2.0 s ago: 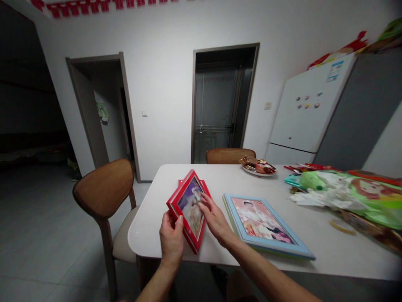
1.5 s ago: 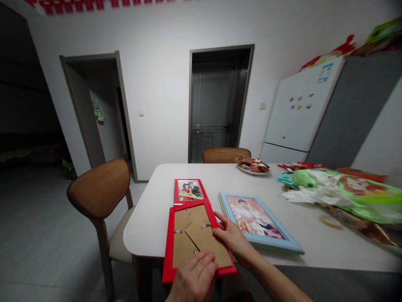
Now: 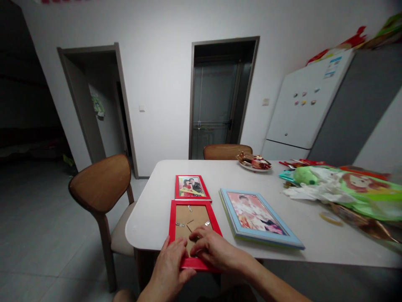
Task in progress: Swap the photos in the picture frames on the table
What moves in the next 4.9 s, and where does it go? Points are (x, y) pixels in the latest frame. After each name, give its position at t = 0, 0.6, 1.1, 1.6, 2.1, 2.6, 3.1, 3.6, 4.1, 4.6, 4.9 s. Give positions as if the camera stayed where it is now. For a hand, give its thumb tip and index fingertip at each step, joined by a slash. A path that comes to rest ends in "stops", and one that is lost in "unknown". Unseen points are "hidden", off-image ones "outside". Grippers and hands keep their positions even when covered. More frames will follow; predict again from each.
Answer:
red picture frame: (195, 230) (195, 231) (195, 231) (194, 232) (195, 232) (196, 232) (200, 238) (198, 232) (199, 223) (199, 228) (199, 231)
brown frame backing board: (194, 229) (192, 230) (193, 230) (190, 230) (190, 231) (193, 230) (173, 216) (154, 228) (142, 227) stops
purple wedding photo with cream back: hidden hidden hidden hidden hidden hidden (200, 250) (200, 250) (195, 220) (175, 221) (170, 230)
left hand: (192, 272)/(193, 252) (191, 273)/(191, 246) (191, 272)/(192, 246) (191, 274)/(191, 247) (191, 275)/(189, 244) (194, 273)/(191, 249) (166, 222)/(162, 212) (142, 230)/(141, 221) (201, 249)/(200, 225) (169, 226)/(170, 206) (155, 243)/(154, 227)
right hand: (199, 256)/(191, 259) (202, 225)/(198, 227) (194, 221)/(192, 221) (183, 217)/(184, 219) (188, 217)/(186, 213) (202, 235)/(195, 222) (194, 220)/(191, 210) (217, 228)/(212, 214) (212, 214)/(215, 198) (215, 219)/(211, 201) (216, 225)/(211, 217)

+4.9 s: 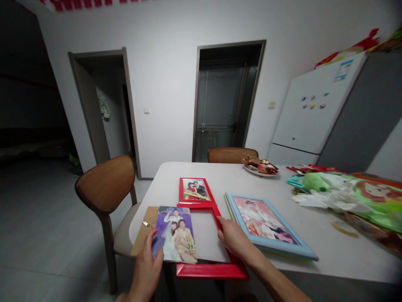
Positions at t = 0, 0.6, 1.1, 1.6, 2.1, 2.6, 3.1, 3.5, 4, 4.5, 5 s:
brown frame backing board: (148, 230) (148, 230) (148, 230) (148, 230) (148, 230) (148, 230) (156, 233) (154, 230) (200, 238) (210, 235) (209, 236)
purple wedding photo with cream back: (175, 233) (177, 233) (177, 212) (209, 232) (205, 233) (203, 234) (201, 236) (204, 236) hidden hidden hidden
left hand: (160, 246)/(158, 229) (171, 256)/(171, 235) (174, 225)/(174, 211) (185, 241)/(181, 224) (192, 259)/(192, 240) (197, 263)/(196, 245) (156, 265)/(159, 237) (144, 253)/(145, 235) (194, 267)/(193, 242) (203, 262)/(200, 241) (195, 256)/(198, 246)
right hand: (222, 230)/(217, 221) (197, 233)/(193, 216) (190, 212)/(188, 204) (222, 223)/(211, 213) (215, 222)/(204, 216) (212, 220)/(214, 222) (192, 229)/(190, 223) (160, 258)/(158, 235) (225, 262)/(210, 239) (224, 256)/(213, 243) (221, 253)/(212, 242)

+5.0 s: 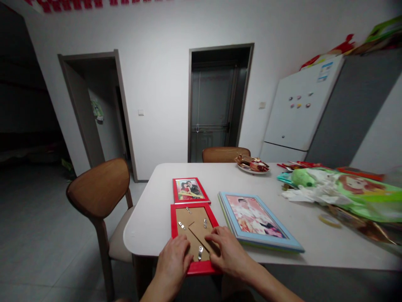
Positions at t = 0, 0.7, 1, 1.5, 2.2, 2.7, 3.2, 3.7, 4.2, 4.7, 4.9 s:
left hand: (189, 255)/(192, 245) (198, 280)/(189, 240) (200, 281)/(190, 240) (200, 281)/(193, 246) (193, 282)/(193, 262) (191, 278)/(193, 264) (193, 279)/(193, 262) (194, 282)/(193, 262) (194, 282)/(193, 260) (196, 284)/(192, 264) (195, 284)/(191, 264)
right hand: (215, 251)/(206, 240) (206, 226)/(207, 229) (208, 226)/(211, 233) (186, 228)/(185, 232) (186, 229)/(183, 228) (194, 229)/(189, 223) (185, 227)/(183, 229) (185, 227)/(181, 229) (184, 230)/(180, 230) (192, 209)/(192, 210) (193, 209)/(195, 212)

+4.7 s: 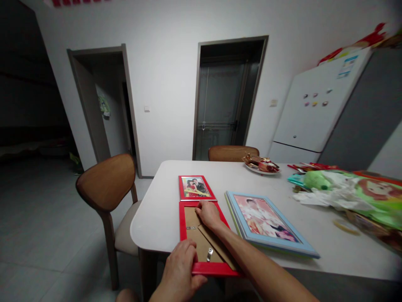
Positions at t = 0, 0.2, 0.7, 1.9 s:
red picture frame: (205, 235) (205, 235) (207, 235) (216, 216)
brown frame backing board: (204, 234) (204, 234) (206, 234) (212, 209)
left hand: (203, 284)/(199, 264) (202, 283)/(199, 264) (202, 283)/(199, 262) (223, 244)/(221, 237)
right hand: (198, 209)/(198, 210) (199, 208)/(201, 211) (203, 214)/(200, 215) (223, 227)/(210, 223)

